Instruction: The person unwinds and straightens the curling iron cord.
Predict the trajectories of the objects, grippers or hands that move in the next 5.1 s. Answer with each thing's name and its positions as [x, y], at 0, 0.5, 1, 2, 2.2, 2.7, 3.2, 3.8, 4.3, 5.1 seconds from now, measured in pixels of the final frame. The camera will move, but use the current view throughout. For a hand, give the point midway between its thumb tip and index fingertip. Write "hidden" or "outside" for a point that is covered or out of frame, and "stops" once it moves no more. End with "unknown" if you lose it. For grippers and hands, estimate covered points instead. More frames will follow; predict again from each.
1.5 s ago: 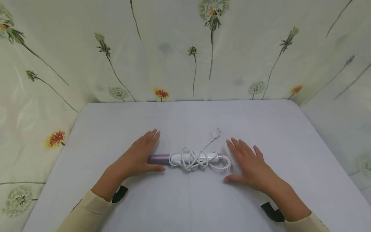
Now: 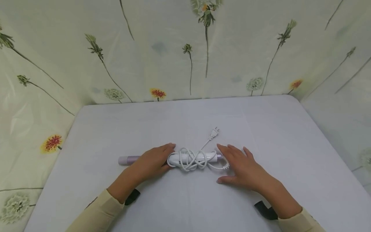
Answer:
purple and white curling iron: [170, 159] [168, 157] [168, 155] [159, 149] [156, 151] [156, 150] [141, 144] [152, 163] [138, 140] [142, 141]
white power cord with plug: [194, 159] [193, 155] [193, 153] [185, 142] [185, 146] [183, 145] [170, 146] [180, 160] [164, 140] [173, 141]
left hand: [182, 155] [180, 157] [178, 157] [169, 150] [168, 152] [165, 151] [153, 146] [163, 164] [150, 143] [158, 138]
right hand: [224, 161] [231, 159] [224, 154] [222, 159] [231, 152] [238, 148] [245, 165] [263, 132] [257, 165] [240, 162]

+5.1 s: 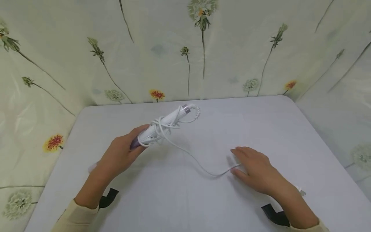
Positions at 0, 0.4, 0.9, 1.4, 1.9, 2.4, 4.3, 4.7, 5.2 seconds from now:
purple and white curling iron: [141, 139] [146, 142] [145, 150] [137, 148] [126, 143] [114, 135] [124, 138] [132, 140] [131, 145]
white power cord with plug: [171, 139] [175, 143] [186, 133] [182, 150] [190, 146] [195, 139] [195, 150] [185, 152] [180, 130]
left hand: [157, 136] [161, 139] [160, 147] [154, 144] [143, 139] [130, 131] [140, 134] [148, 136] [148, 141]
right hand: [237, 160] [189, 160] [217, 145] [232, 155] [244, 164] [265, 160] [273, 140] [199, 140] [190, 136]

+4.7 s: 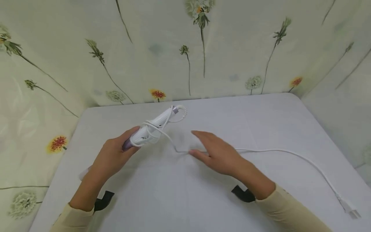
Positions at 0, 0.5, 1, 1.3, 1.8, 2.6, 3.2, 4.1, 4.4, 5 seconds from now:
purple and white curling iron: [132, 141] [131, 146] [134, 152] [126, 144] [126, 147] [119, 143] [110, 136] [129, 139] [127, 147] [124, 144]
white power cord with plug: [185, 152] [180, 130] [198, 129] [197, 154] [210, 161] [222, 119] [213, 128] [208, 131] [219, 133] [215, 128]
left hand: [148, 137] [148, 142] [151, 147] [143, 140] [143, 142] [136, 139] [127, 131] [144, 135] [144, 142] [142, 141]
right hand: [199, 140] [190, 137] [206, 129] [207, 150] [223, 155] [244, 128] [223, 127] [164, 151] [185, 130] [196, 151]

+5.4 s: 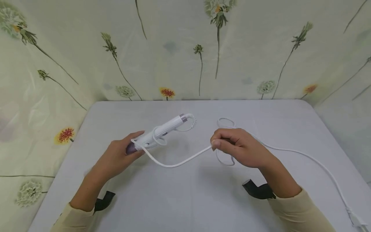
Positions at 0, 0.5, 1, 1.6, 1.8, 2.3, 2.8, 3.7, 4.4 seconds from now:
purple and white curling iron: [137, 145] [141, 155] [127, 147] [95, 127] [103, 132] [119, 135] [117, 137] [115, 146] [91, 139]
white power cord with plug: [223, 151] [224, 134] [220, 147] [223, 157] [221, 149] [227, 141] [217, 145] [229, 134] [226, 141]
left hand: [153, 143] [157, 154] [145, 145] [115, 122] [122, 126] [138, 131] [138, 134] [135, 143] [110, 133]
right hand: [220, 146] [227, 116] [222, 145] [227, 154] [225, 149] [183, 131] [160, 153] [194, 134] [188, 154]

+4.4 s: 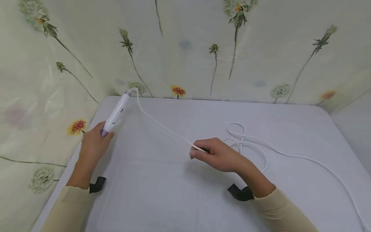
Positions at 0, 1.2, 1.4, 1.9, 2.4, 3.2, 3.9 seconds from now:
purple and white curling iron: [104, 133] [106, 139] stops
white power cord with plug: [239, 143] [239, 145] [241, 144] [241, 144] [245, 144] [249, 129] [255, 138]
left hand: [121, 128] [122, 135] [127, 131] [143, 127] [172, 133] [189, 143] [183, 146]
right hand: [199, 154] [197, 157] [205, 153] [256, 130] [261, 134] [327, 125] [331, 173]

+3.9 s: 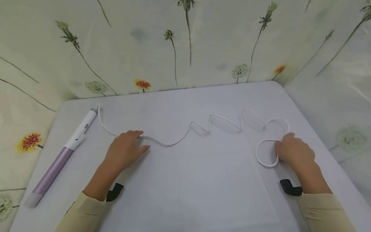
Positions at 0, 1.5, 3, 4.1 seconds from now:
left hand: [153, 140] [146, 142] [136, 139] [147, 145]
right hand: [288, 141] [268, 151] [266, 183] [200, 149]

